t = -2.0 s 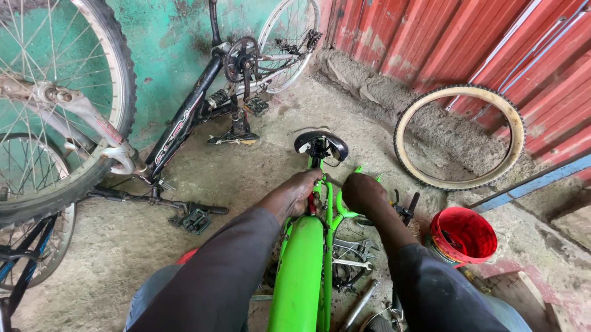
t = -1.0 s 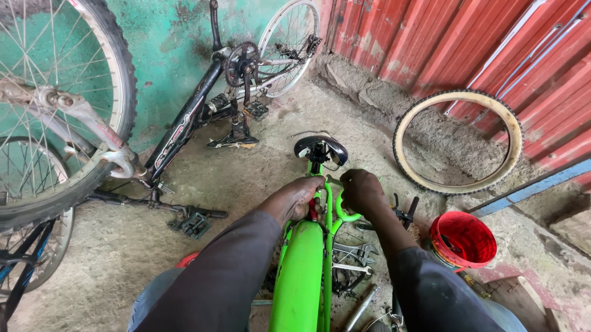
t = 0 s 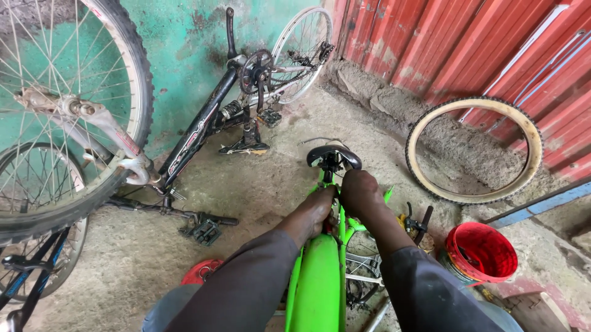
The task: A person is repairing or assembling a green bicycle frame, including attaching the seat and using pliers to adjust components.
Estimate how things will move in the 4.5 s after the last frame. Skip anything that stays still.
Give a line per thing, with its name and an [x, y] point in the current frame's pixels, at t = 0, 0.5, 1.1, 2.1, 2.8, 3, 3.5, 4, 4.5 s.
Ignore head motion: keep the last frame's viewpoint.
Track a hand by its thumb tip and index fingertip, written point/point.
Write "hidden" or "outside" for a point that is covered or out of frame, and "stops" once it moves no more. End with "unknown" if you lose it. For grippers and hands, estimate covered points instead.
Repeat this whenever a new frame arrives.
green bicycle frame with saddle: [321, 247] [326, 248] [327, 247] [332, 249] [330, 251] [329, 250] [332, 248] [322, 245] [304, 238]
red-handled pliers: [331, 221] [332, 222] [332, 223] [333, 223] [331, 228] [328, 225] [330, 223] [324, 212] [303, 208]
metal Allen key: hidden hidden [339, 185] hidden hidden hidden [342, 195] [342, 194] [329, 192]
left hand: [338, 191]/[335, 200] [338, 188]/[339, 201] [336, 189]/[338, 202] [335, 186]/[337, 199] [330, 189]/[335, 204] [334, 190]/[333, 202] [336, 189]/[334, 200] [336, 189]/[332, 200] [319, 197]/[316, 202]
right hand: [346, 188]/[354, 190] [353, 214]/[355, 199] [342, 193]/[345, 191] [347, 190]/[349, 193] [340, 203]/[344, 202] [340, 185]/[338, 190] [347, 212]/[345, 211] [347, 205]/[336, 205] [319, 209]/[319, 204]

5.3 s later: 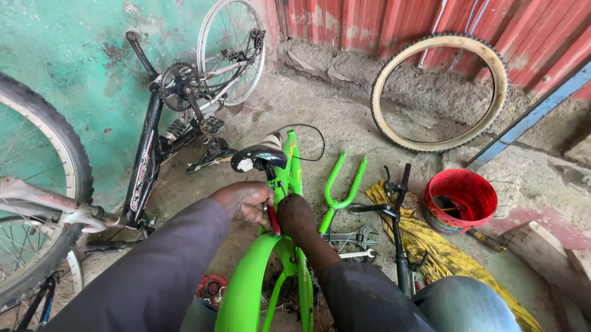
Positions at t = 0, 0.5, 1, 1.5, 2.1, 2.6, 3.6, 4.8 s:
green bicycle frame with saddle: [274, 243] [272, 242] [273, 243] [273, 241] [274, 242] [276, 241] [275, 245] [269, 256]
red-handled pliers: [272, 216] [267, 216] [265, 215] [265, 211] [263, 217] [269, 212] [267, 219] [268, 228]
left hand: [275, 204]/[280, 206] [271, 202]/[273, 207] [263, 202]/[268, 206] [268, 196]/[272, 205] [270, 203]/[267, 201] [275, 196]/[277, 203] [273, 202]/[268, 203] [271, 210]/[264, 210]
right hand: [286, 206]/[290, 207] [286, 206]/[289, 209] [287, 206]/[291, 209] [289, 206]/[292, 208] [289, 205]/[291, 205] [288, 206]/[292, 208] [291, 199]/[292, 211] [299, 198]/[303, 203]

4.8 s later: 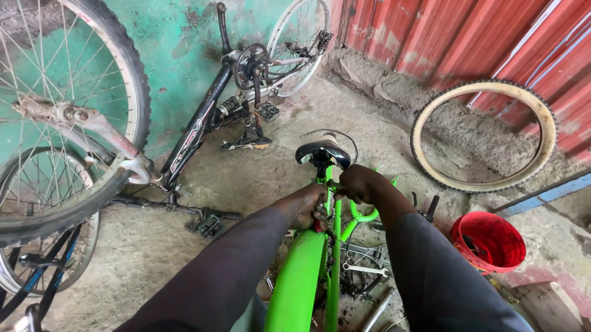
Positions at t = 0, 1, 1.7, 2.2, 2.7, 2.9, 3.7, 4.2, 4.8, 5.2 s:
metal Allen key: [336, 189] hidden [333, 186] [329, 184] [326, 182] [327, 183] [329, 189] [331, 193] [338, 198] [336, 183]
right hand: [347, 197]/[350, 202] [339, 203]/[337, 199] [337, 195]/[331, 188] [337, 197]/[333, 202] [328, 174]/[332, 183] [334, 188]/[333, 188] [338, 207]/[332, 206] [329, 184]/[326, 189] [346, 207]/[347, 197] [340, 191]/[336, 189]

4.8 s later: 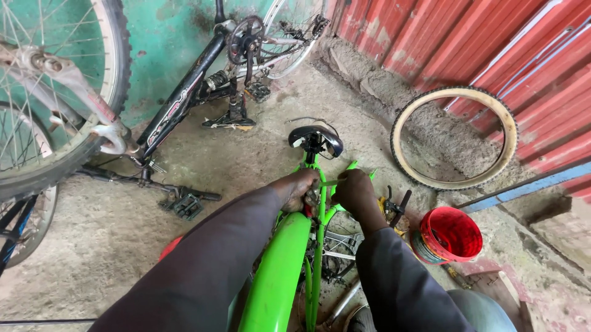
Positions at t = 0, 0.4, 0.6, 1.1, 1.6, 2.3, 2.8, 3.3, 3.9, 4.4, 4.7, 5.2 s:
green bicycle frame with saddle: [295, 226] [298, 225] [299, 226] [298, 225] [299, 224] [302, 226] [308, 223] [313, 221] [311, 224] [310, 224] [310, 223] [312, 219]
red-handled pliers: [310, 201] [313, 200] [314, 201] [312, 201] [316, 200] [317, 201] [323, 200] [329, 198] [328, 200] [329, 200] [327, 199] [328, 195]
metal Allen key: [331, 183] [335, 167] [332, 168] [329, 166] [331, 170] [326, 172] [344, 176] [336, 172] [346, 179] stops
left hand: [324, 175]/[319, 187] [323, 185]/[315, 185] [325, 180]/[320, 189] [326, 177]/[325, 191] [326, 183]/[324, 188] [331, 176]/[328, 186] [334, 184]/[330, 184] [340, 181]/[334, 183] [336, 183]/[331, 183] [339, 184]/[335, 187] [337, 182]/[335, 187] [335, 184]/[328, 185]
right hand: [339, 193]/[339, 183] [340, 175]/[334, 173] [338, 175]/[332, 176] [331, 167]/[326, 176] [342, 182]/[340, 187] [332, 178]/[334, 176] [341, 201]/[341, 186] [337, 189]/[343, 188] [355, 186]/[349, 184] [344, 169]/[348, 173] [341, 171]/[345, 173] [340, 213]/[350, 185]

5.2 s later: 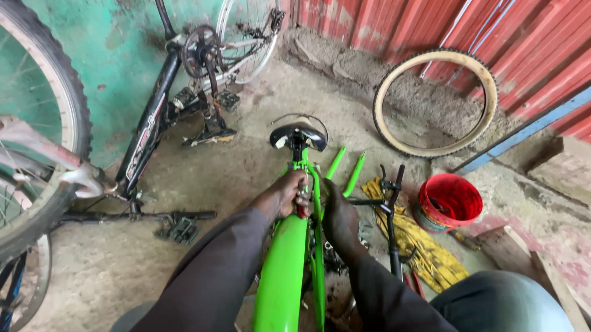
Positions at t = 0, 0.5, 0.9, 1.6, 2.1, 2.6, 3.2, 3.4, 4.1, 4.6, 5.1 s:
metal Allen key: [321, 175] [319, 178] [303, 171] [307, 173] [310, 175] [308, 175] [305, 175] [304, 171] [302, 170] [318, 185] [306, 169]
right hand: [320, 215]/[324, 184] [330, 187]/[324, 183] [314, 198]/[313, 182] [314, 209]/[313, 185] [318, 182]/[312, 178] [307, 158]/[311, 166] [316, 189]/[310, 182] [314, 177]/[312, 179] [310, 179]/[307, 177] [324, 203]/[327, 192] [314, 176]/[311, 174]

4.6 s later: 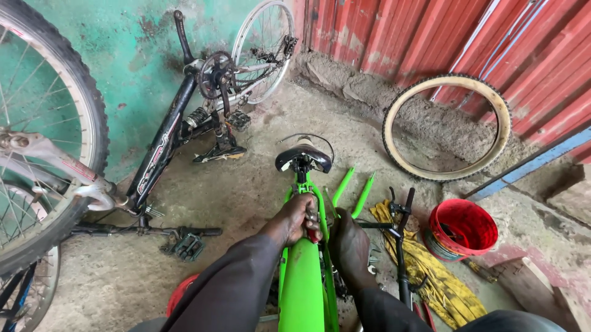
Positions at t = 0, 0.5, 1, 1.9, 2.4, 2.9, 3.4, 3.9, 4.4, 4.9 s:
metal Allen key: [331, 204] [319, 187] [314, 189] [330, 202] [317, 191] [316, 194] [324, 204] [325, 198] [328, 205] [330, 213]
left hand: [313, 204]/[306, 208] [316, 206]/[314, 207] [316, 206]/[319, 210] [314, 206]/[311, 207] stops
right hand: [336, 222]/[339, 211] [326, 194]/[324, 192] [325, 184]/[328, 192] [338, 223]/[336, 215] [327, 198]/[322, 195] [317, 219]/[319, 197] [331, 220]/[331, 217] [332, 210]/[326, 200] [324, 187]/[323, 189] [330, 229]/[333, 211]

